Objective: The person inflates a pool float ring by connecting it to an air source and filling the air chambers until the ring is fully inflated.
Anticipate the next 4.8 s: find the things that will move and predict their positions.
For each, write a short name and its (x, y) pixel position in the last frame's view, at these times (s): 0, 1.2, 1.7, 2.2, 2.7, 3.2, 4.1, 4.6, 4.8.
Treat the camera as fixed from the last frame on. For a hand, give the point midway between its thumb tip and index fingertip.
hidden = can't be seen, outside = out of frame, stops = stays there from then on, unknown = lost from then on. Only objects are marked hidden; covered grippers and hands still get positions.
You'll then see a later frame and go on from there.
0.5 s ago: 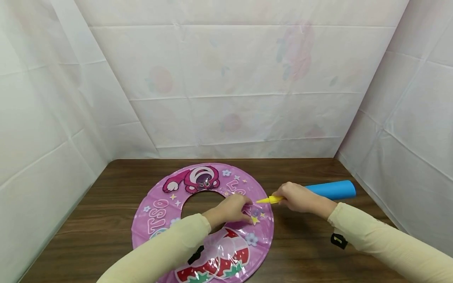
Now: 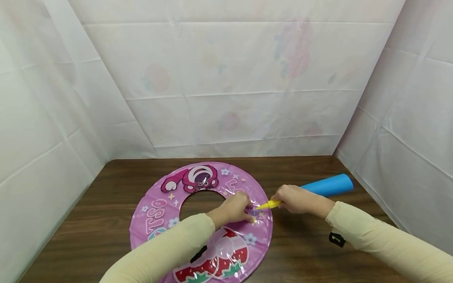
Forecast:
blue and yellow hand pump: (311, 191) hidden hidden (306, 185) (305, 187) (305, 189) (307, 186) stops
left hand: (247, 218) (246, 218) (246, 217) (247, 211) stops

